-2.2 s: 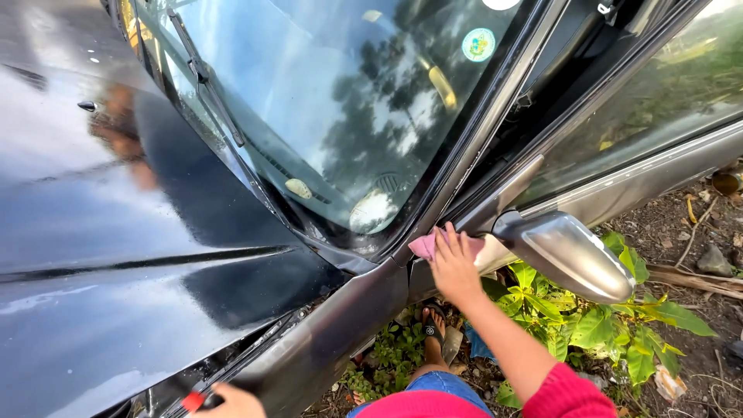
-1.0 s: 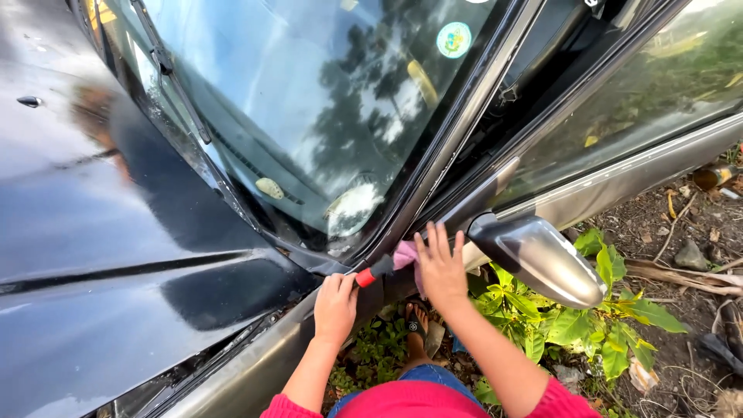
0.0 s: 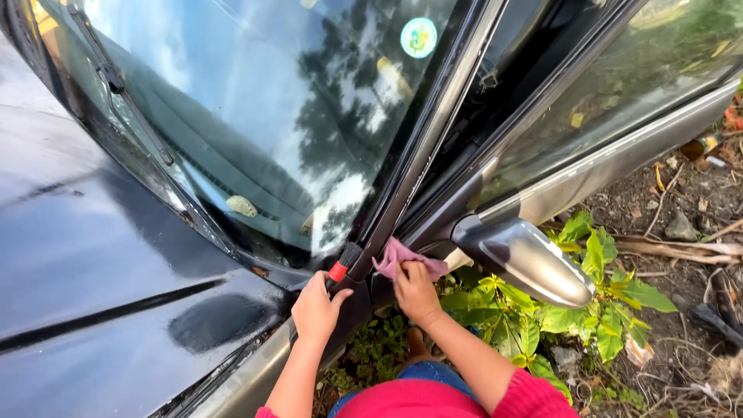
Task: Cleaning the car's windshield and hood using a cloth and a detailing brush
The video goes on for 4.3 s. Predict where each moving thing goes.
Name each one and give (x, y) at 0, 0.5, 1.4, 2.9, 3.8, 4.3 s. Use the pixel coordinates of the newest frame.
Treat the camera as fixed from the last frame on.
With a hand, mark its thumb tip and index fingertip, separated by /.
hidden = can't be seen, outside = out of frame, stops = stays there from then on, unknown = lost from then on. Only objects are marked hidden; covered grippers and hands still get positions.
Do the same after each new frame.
pink cloth: (406, 260) (430, 261) (392, 306) hidden (405, 280) (433, 205)
right hand: (394, 278)/(394, 261) (416, 284)/(426, 262) (404, 295)/(388, 293) (389, 287)/(380, 287) (412, 269)/(403, 263) (425, 247)/(434, 200)

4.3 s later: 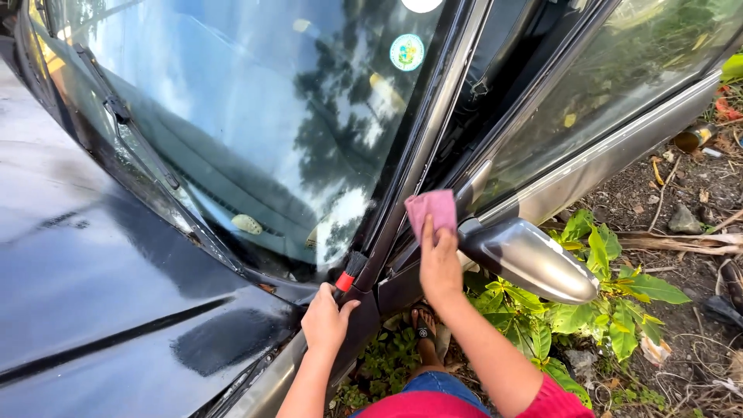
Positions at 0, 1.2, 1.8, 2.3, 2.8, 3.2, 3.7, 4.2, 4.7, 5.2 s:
pink cloth: (431, 214) (554, 47) (397, 269) (356, 300) (363, 279) (334, 290) (320, 315) stops
black and red detailing brush: (338, 294) (339, 294) (338, 292) (339, 314) (353, 313) (392, 252) (274, 264) (273, 270) (281, 274) (368, 232)
left hand: (357, 302)/(334, 299) (359, 302)/(336, 302) (359, 301)/(337, 297) (328, 296)/(348, 309) (342, 290)/(361, 294) (340, 314)/(330, 292) (329, 335)/(311, 312) stops
right hand: (426, 257)/(431, 209) (568, 58)/(562, 36) (392, 286)/(393, 253) (354, 322)/(359, 291) (360, 348)/(356, 344) (406, 253)/(395, 245) (275, 253)/(270, 258) (273, 271)/(273, 279) (273, 268)/(284, 283) (363, 220)/(375, 237)

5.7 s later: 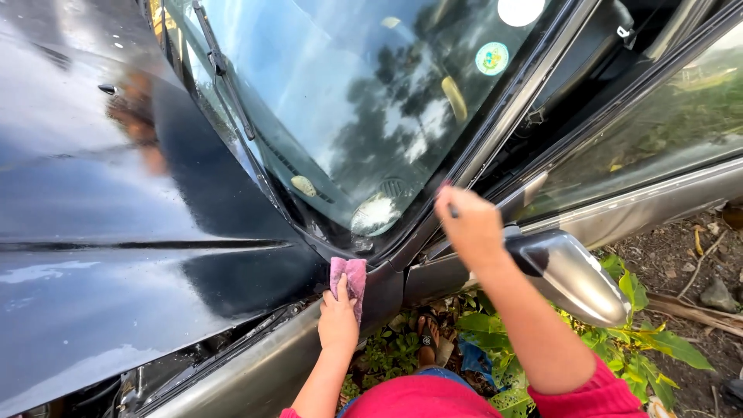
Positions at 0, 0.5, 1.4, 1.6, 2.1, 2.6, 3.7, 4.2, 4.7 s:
pink cloth: (348, 283) (387, 265) (518, 90) (474, 154) (364, 271) (360, 261) (355, 264) (335, 240) (310, 223)
black and red detailing brush: (448, 202) (438, 253) (545, 239) (547, 238) (446, 251) (341, 285) (334, 295) stops
left hand: (355, 300)/(342, 276) (388, 272)/(386, 248) (531, 109)/(515, 62) (489, 164)/(474, 123) (379, 283)/(351, 254) (355, 279)/(374, 279) (341, 291)/(344, 288) (340, 293)/(344, 297) (339, 292)/(343, 296)
right hand: (442, 195)/(438, 203) (443, 256)/(432, 257) (555, 242)/(537, 241) (556, 240)/(539, 237) (459, 268)/(443, 257) (367, 313)/(357, 307) (339, 273)/(324, 253) (342, 254)/(315, 231) (312, 239)/(291, 219)

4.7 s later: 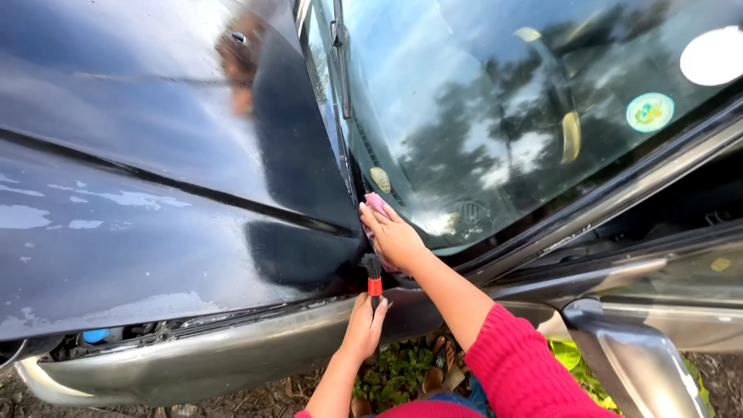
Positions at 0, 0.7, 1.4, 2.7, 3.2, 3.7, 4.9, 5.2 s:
pink cloth: (376, 221) (565, 212) (639, 173) (500, 252) (386, 316) (363, 335) (300, 334) (297, 327)
black and red detailing brush: (375, 296) (387, 301) (409, 290) (377, 341) (274, 369) (252, 387) (219, 378) (174, 401)
left hand: (384, 300)/(385, 304) (393, 305)/(391, 303) (418, 292)/(410, 283) (380, 344)/(382, 330) (282, 370)/(278, 366) (259, 386)/(262, 383) (224, 375)/(240, 372) (177, 393)/(198, 395)
right hand: (373, 237)/(360, 211) (561, 227)/(561, 196) (613, 167)/(671, 137) (475, 252)/(499, 226) (376, 328)/(369, 305) (367, 354)/(346, 348) (293, 341)/(279, 316) (288, 322)/(284, 311)

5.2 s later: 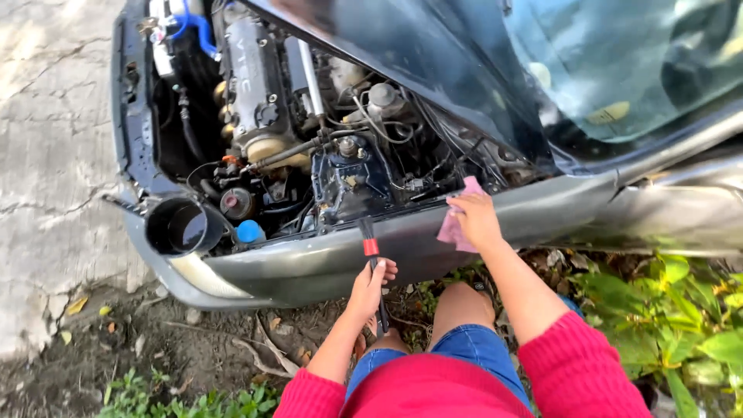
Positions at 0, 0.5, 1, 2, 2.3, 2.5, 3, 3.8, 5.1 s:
pink cloth: (462, 216) (392, 236) (394, 237) (382, 209) (381, 211) (383, 212) (383, 222) (381, 219) (379, 218)
black and red detailing brush: (375, 269) (377, 257) (375, 238) (475, 218) (489, 202) (493, 197) (480, 201) (521, 182) (512, 183)
left hand: (380, 261)/(393, 266) (377, 240)/(379, 232) (374, 231)/(388, 228) (389, 232)/(389, 216) (391, 245)/(399, 214) (391, 237)/(398, 208) (382, 244)/(386, 216) (379, 222)/(384, 212) (377, 223)/(382, 210)
right hand: (451, 213)/(447, 203) (383, 239)/(380, 219) (400, 267)/(380, 256) (497, 221)/(482, 223) (501, 217)/(492, 211) (490, 214)/(492, 203) (473, 218)/(476, 209) (523, 184)/(523, 179) (526, 193)/(513, 185)

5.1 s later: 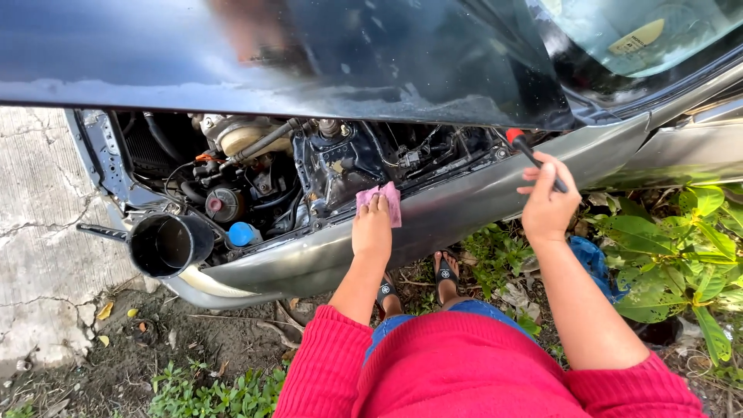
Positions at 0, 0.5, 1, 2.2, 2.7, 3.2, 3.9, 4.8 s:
black and red detailing brush: (531, 154) (535, 142) (519, 153) (505, 115) (490, 122) (509, 133) (505, 141) (505, 129)
right hand: (548, 166)/(531, 157) (549, 146)/(534, 141) (516, 153)/(523, 140) (498, 148)/(506, 118) (493, 151)/(490, 132) (505, 127)/(494, 122) (507, 141)/(491, 139) (505, 128)/(496, 115)

